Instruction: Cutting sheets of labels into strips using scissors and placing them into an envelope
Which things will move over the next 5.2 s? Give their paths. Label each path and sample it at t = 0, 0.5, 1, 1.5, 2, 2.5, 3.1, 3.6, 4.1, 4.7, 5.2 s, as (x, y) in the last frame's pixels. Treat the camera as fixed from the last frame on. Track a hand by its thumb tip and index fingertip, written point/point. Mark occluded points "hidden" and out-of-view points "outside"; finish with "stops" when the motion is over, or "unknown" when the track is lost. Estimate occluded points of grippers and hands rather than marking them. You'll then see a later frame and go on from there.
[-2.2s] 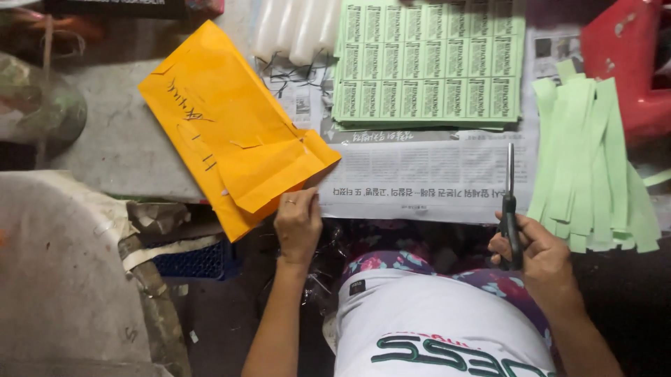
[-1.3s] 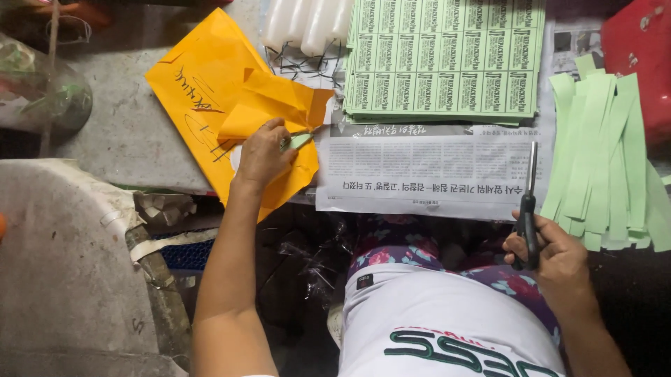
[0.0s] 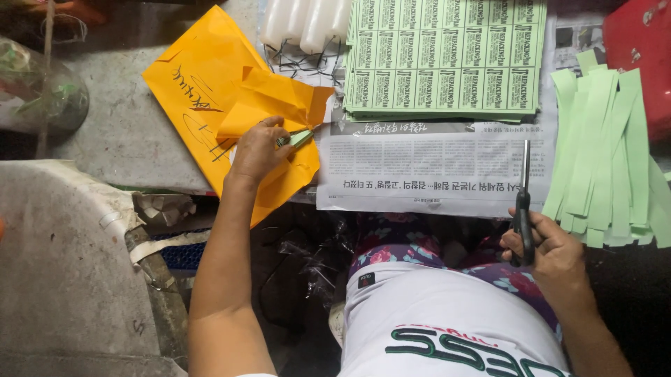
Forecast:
black-handled scissors: (523, 202) (521, 203) (490, 201) (523, 174) (573, 176) (585, 175) (633, 164) (666, 244) (633, 203) (628, 204) (612, 205)
yellow envelope: (231, 113) (233, 112) (242, 119) (250, 127) stops
green label sheet: (300, 137) (302, 138) (325, 165) (409, 173) (453, 186) (462, 194) (460, 174) (446, 102) (457, 97) (475, 93) (477, 99)
left hand: (289, 150)/(288, 140) (282, 144)/(283, 150) (345, 166)/(341, 172) (503, 140)/(497, 146) (397, 195)/(384, 213) (368, 228)/(369, 221) (372, 217)/(352, 208) (374, 159)/(373, 166) (386, 158)/(384, 151) (405, 155)/(401, 147) (409, 155)/(406, 145)
right hand: (507, 239)/(511, 215) (504, 239)/(508, 214) (475, 238)/(480, 211) (506, 204)/(530, 178) (549, 213)/(568, 187) (563, 212)/(583, 184) (597, 202)/(607, 177) outside/(640, 258) (635, 232)/(614, 213) (631, 231)/(616, 212) (608, 238)/(597, 219)

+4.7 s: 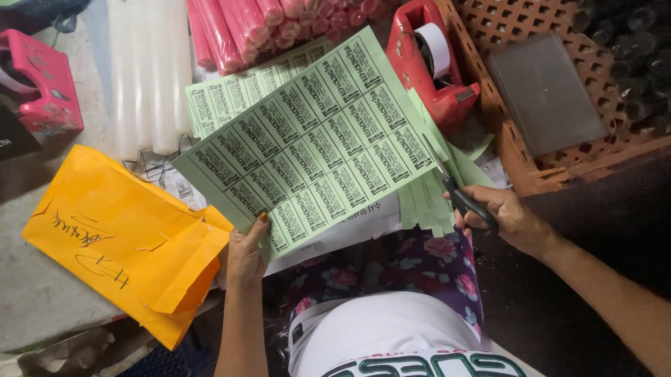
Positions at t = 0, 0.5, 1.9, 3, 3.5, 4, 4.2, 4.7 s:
black-handled scissors: (454, 191) (449, 194) (454, 179) (446, 167) (440, 156) (400, 114) (335, 140) (388, 115)
green label sheet: (308, 143) (309, 149) (337, 179) (345, 192) (346, 195) (341, 217) (339, 221) (291, 132)
left hand: (271, 215)/(268, 208) (270, 216)/(267, 207) (286, 230)/(281, 218) (291, 240)/(290, 230) (292, 240)/(292, 232) (276, 241)/(278, 241) (257, 235)/(256, 239) (178, 252)/(235, 202)
right hand: (463, 213)/(452, 199) (455, 223)/(447, 208) (447, 198)/(446, 205) (441, 183)/(444, 189) (438, 168)/(440, 174) (388, 159)/(396, 102) (349, 181)/(330, 146) (354, 138)/(377, 140)

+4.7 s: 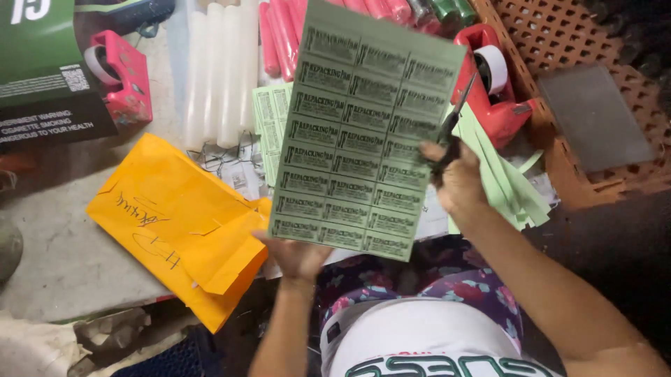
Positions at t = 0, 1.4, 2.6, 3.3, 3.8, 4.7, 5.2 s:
black-handled scissors: (451, 124) (509, 240) (498, 222) (504, 209) (501, 204) (504, 177) (491, 159)
green label sheet: (363, 131) (347, 188) (367, 194) (384, 204) (388, 208) (408, 217) (410, 214)
left hand: (250, 231)/(304, 191) (297, 241)/(295, 247) (311, 238)/(304, 234) (324, 242)/(322, 234) (326, 246)/(322, 242) (343, 245)/(341, 238) (350, 235)/(348, 228)
right hand: (416, 142)/(437, 146) (529, 266)/(500, 247) (514, 248)/(489, 230) (522, 228)/(492, 229) (517, 235)/(491, 221) (515, 196)/(488, 186) (488, 173)/(485, 177)

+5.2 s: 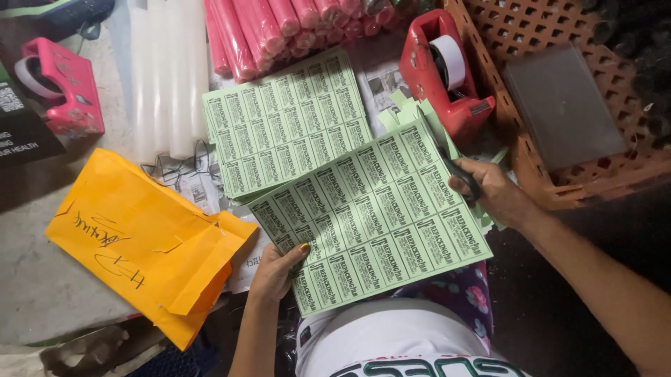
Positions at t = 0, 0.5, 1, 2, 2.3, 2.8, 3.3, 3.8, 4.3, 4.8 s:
black-handled scissors: (449, 161) (467, 140) (404, 150) (432, 202) (418, 248) (389, 221) (385, 219) (383, 218) (378, 223) (372, 222)
green label sheet: (371, 220) (339, 196) (298, 128) (294, 165) (266, 128) (281, 127) (280, 127) (279, 129) (298, 153) (301, 168)
left hand: (309, 245)/(307, 238) (286, 241)/(283, 240) (286, 266)/(278, 247) (266, 217)/(269, 217) (247, 194)/(248, 184) (254, 189)/(254, 178) (254, 191)/(254, 179) (255, 194)/(258, 184) (274, 213)/(276, 205) (282, 224)/(285, 218)
right hand: (445, 176)/(443, 180) (460, 161)/(456, 153) (361, 188)/(370, 159) (445, 238)/(429, 207) (435, 282)/(415, 249) (403, 257)/(387, 224) (403, 256)/(385, 227) (400, 257)/(384, 232) (388, 252)/(377, 235) (375, 244)/(368, 233)

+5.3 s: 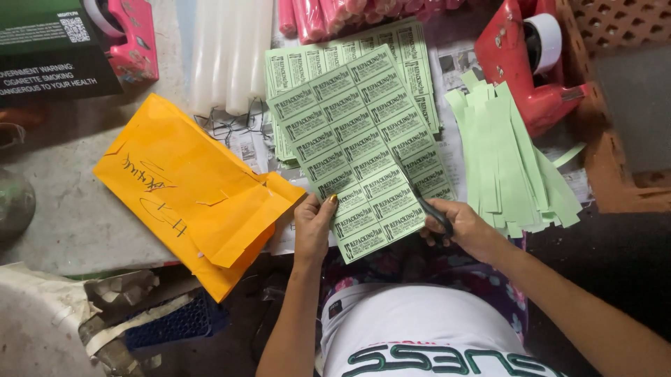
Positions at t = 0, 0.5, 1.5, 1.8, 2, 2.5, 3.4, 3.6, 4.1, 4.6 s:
black-handled scissors: (420, 198) (416, 187) (406, 165) (405, 165) (405, 157) (405, 151) (402, 136) (420, 138) (468, 152) (497, 183)
green label sheet: (359, 153) (362, 154) (366, 177) (365, 179) (370, 189) (374, 197) (374, 196) (365, 192) (373, 149) (344, 82)
left hand: (330, 202)/(332, 198) (335, 202)/(338, 195) (343, 209)/(347, 202) (342, 210)/(345, 204) (347, 217)/(350, 210) (351, 221)/(354, 214) (351, 216)/(356, 209) (341, 215)/(344, 211) (335, 168)/(340, 157) (313, 48)/(341, 25)
right hand: (423, 217)/(414, 210) (417, 210)/(410, 204) (408, 178)/(409, 189) (406, 182)/(409, 193) (403, 164)/(407, 182) (403, 156)/(410, 178) (401, 148)/(406, 162) (417, 149)/(419, 158) (462, 170)/(454, 166) (490, 210)/(478, 197)

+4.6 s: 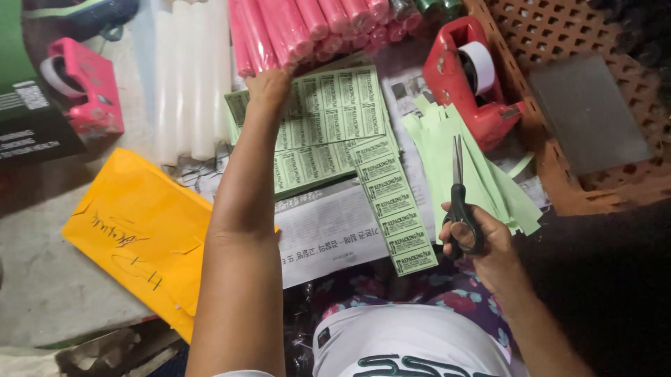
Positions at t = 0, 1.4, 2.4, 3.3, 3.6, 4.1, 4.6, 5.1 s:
black-handled scissors: (458, 196) (484, 201) (439, 218) (421, 231) (409, 231) (408, 232) (393, 237) (412, 204)
yellow envelope: (155, 239) (155, 239) (155, 239) (151, 245) (154, 245) (156, 246) (158, 238) (173, 248)
green printed label strip: (393, 205) (309, 151) (316, 136) stops
green label sheet: hidden hidden hidden (235, 235) (236, 235) (236, 234) (237, 248) (334, 245)
left hand: (272, 84)/(297, 59) (303, 142)/(310, 118) (322, 236)/(316, 225) (237, 245)/(225, 244) (233, 245)/(226, 241) (227, 240)/(225, 243) (249, 260)/(242, 267) (381, 184)/(384, 189)
right hand: (455, 223)/(444, 211) (470, 235)/(467, 212) (435, 254)/(433, 232) (417, 268)/(415, 242) (406, 269)/(405, 243) (406, 269)/(404, 243) (394, 280)/(390, 250) (418, 239)/(421, 203)

